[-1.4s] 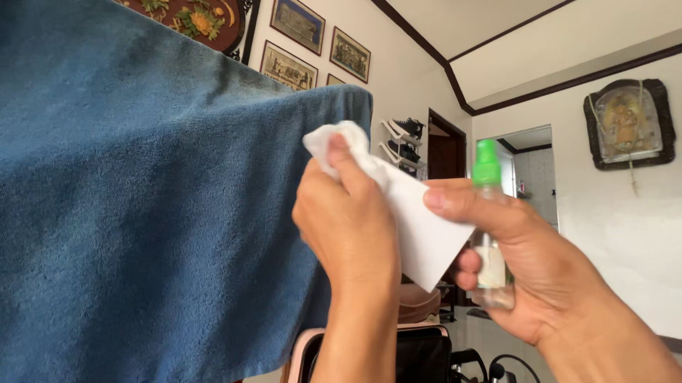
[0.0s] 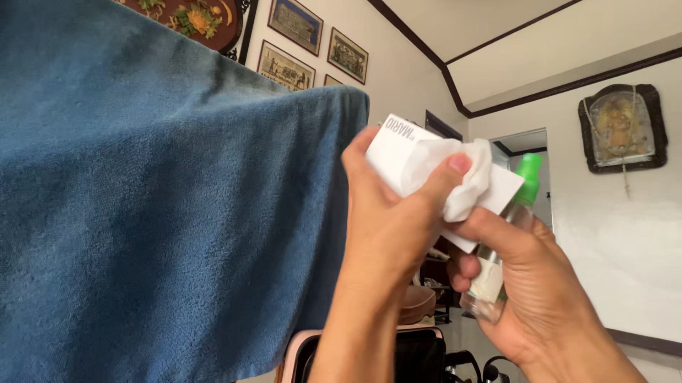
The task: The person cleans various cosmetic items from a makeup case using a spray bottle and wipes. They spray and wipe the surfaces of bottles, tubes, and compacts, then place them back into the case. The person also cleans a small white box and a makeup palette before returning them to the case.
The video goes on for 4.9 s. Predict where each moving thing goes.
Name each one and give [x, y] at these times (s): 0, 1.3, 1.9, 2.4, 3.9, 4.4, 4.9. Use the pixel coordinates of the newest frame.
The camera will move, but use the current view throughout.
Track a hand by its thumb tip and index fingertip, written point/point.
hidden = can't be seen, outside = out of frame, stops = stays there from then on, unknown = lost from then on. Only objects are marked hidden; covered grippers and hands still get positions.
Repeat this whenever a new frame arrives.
small white makeup palette: [444, 183] [388, 193] [411, 189] [414, 187] [408, 184] [420, 194] [430, 189]
white wipe: [453, 179] [367, 184] [389, 183] [380, 176] [387, 168] [399, 236] [395, 237]
clear spray bottle with green cap: [504, 239] [415, 160] [484, 236] [486, 232] [473, 238] [485, 220] [494, 176]
left hand: [460, 154]/[372, 133] [350, 172]/[342, 174] [386, 167]/[348, 174] [375, 153]/[342, 170] [386, 145]/[342, 170] [389, 175]/[361, 185] [394, 176]/[381, 201]
right hand: [465, 214]/[463, 202] [423, 164]/[421, 154] [441, 202]/[452, 198] [436, 199]/[453, 191] [436, 197]/[432, 193] [449, 192]/[449, 181] [447, 158]/[452, 136]

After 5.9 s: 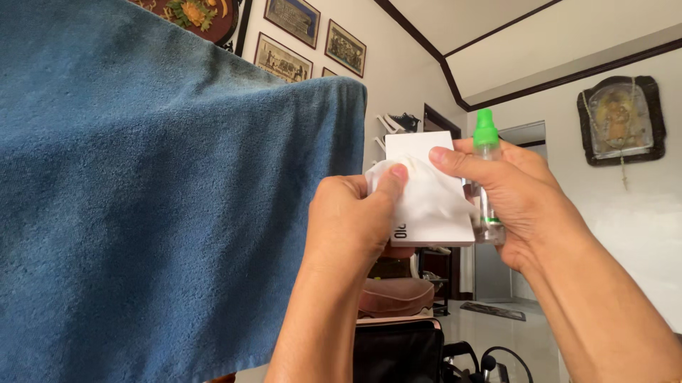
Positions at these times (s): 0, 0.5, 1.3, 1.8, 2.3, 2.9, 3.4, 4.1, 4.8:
small white makeup palette: [426, 188] [421, 198] [433, 153] [415, 170] [414, 180] [397, 153] [394, 166] [403, 180] [421, 191]
white wipe: [421, 195] [420, 204] [406, 243] [427, 210] [415, 227] [423, 211] [392, 160] [431, 199] [384, 147]
clear spray bottle with green cap: [488, 178] [481, 189] [496, 182] [479, 206] [482, 218] [449, 200] [448, 216] [462, 272] [458, 276]
left hand: [399, 174]/[403, 199] [395, 176]/[385, 195] [410, 201]/[411, 153] [399, 166]/[380, 171] [404, 183]/[397, 174] [414, 178]/[394, 147] [387, 138]/[380, 179] [431, 166]/[355, 148] [374, 130]/[361, 166]
right hand: [442, 158]/[444, 155] [434, 170]/[434, 163] [446, 150]/[449, 155] [443, 176]/[436, 166] [443, 189]/[441, 179] [419, 153]/[405, 163] [424, 173]/[411, 193] [454, 204]/[413, 223] [471, 190]/[405, 216]

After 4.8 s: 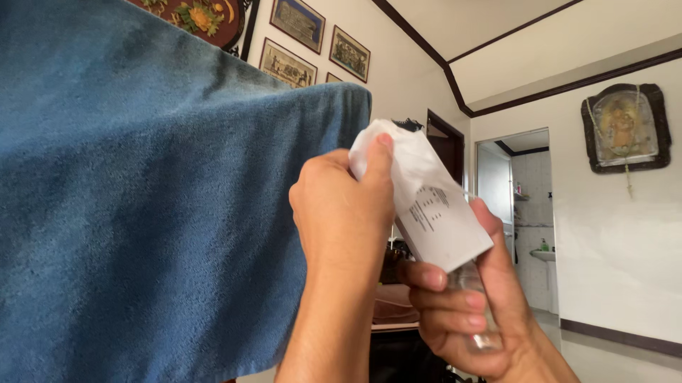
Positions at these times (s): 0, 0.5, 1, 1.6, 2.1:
small white makeup palette: [432, 202] [418, 196] [422, 184] [411, 175] [431, 178]
white wipe: [394, 157] [410, 194] [281, 183] [358, 173] [411, 154]
clear spray bottle with green cap: [469, 289] [464, 274] [466, 247] [454, 244] [463, 254]
left hand: [384, 141]/[371, 176] [409, 186]/[362, 123] [270, 183]/[242, 179] [349, 164]/[364, 170] [417, 169]/[388, 147]
right hand: [482, 202]/[415, 228] [467, 193]/[416, 220] [458, 175]/[404, 198] [457, 167]/[398, 197] [469, 151]/[419, 199]

